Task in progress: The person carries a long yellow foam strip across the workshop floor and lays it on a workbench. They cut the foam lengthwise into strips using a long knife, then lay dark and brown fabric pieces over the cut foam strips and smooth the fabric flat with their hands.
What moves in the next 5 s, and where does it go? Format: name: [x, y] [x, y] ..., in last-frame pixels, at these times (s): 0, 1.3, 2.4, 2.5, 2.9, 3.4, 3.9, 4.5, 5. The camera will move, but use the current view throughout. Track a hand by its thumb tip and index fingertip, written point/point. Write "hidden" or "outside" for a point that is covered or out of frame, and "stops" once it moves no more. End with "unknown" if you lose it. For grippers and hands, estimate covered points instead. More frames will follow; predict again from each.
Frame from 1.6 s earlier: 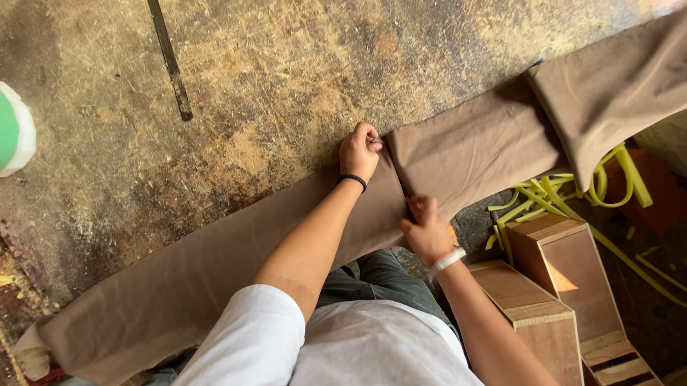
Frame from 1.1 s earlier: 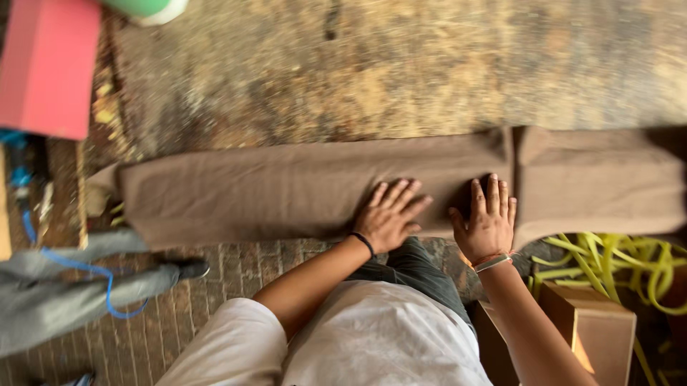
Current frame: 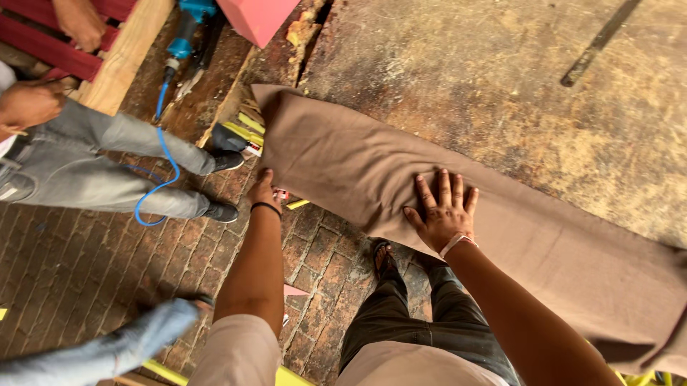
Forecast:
long brown fabric cover with dark backing: [488, 225] [548, 250] [607, 289] [603, 291] [598, 294] [538, 264] [539, 258] [535, 251] [552, 268]
left hand: [270, 169]/[271, 176] [429, 261]/[432, 247] [413, 267]/[422, 261] [409, 267]/[416, 262] [404, 271]/[412, 265] [414, 271]/[418, 270] [414, 265]/[416, 267] [432, 273]/[430, 275] [454, 243]/[451, 229]
right hand: [407, 210]/[419, 176] [579, 223]/[589, 202] [636, 331]/outside [642, 335]/[680, 351] [679, 366]/outside [482, 179]/[482, 148] [492, 165]/[483, 156] [492, 155]/[485, 150] [475, 190]/[463, 179]

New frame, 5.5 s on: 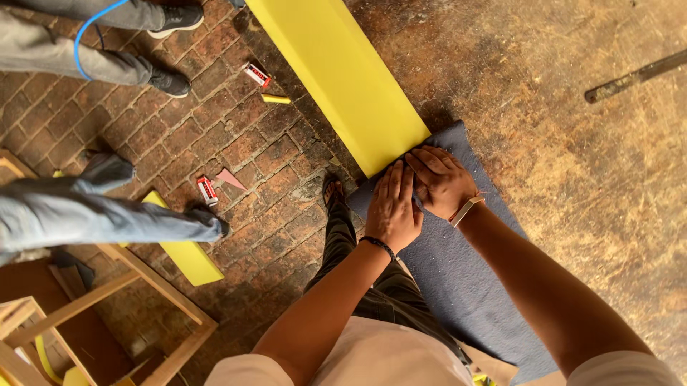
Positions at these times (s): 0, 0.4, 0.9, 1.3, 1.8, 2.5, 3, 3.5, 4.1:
long brown fabric cover with dark backing: [467, 268] [466, 260] [465, 261] [460, 250] [457, 257] [469, 272] [466, 260] [428, 221] [432, 236]
left hand: [415, 204]/[407, 166] [405, 195]/[401, 164] [378, 196]/[377, 172] [370, 199]/[376, 181] [370, 208]/[374, 186] [399, 226]/[404, 217] [472, 351]/[499, 315] [341, 31]/[362, 13] [264, 12]/[261, 6]
right hand: [419, 178]/[409, 155] [418, 172]/[411, 152] [403, 195]/[388, 172] [426, 155]/[421, 153] [416, 170]/[417, 165] [508, 306]/[545, 315] [492, 317]/[492, 310] [453, 211]/[452, 199] [401, 173]/[432, 182]

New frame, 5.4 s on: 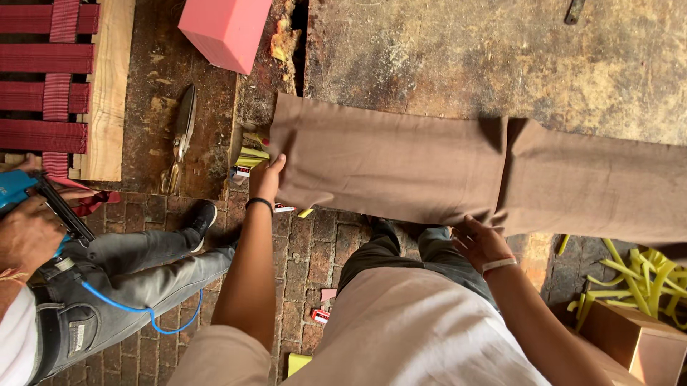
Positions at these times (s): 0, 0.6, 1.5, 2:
long brown fabric cover with dark backing: [526, 180] [516, 178] [514, 171] [514, 171]
left hand: [282, 158]/[282, 161] [265, 170]/[262, 174] [533, 219]/[540, 178] [674, 232]/outside
right hand: [469, 220]/[463, 223] [468, 227]/[468, 228] [581, 275]/[577, 272] [675, 324]/[666, 318]

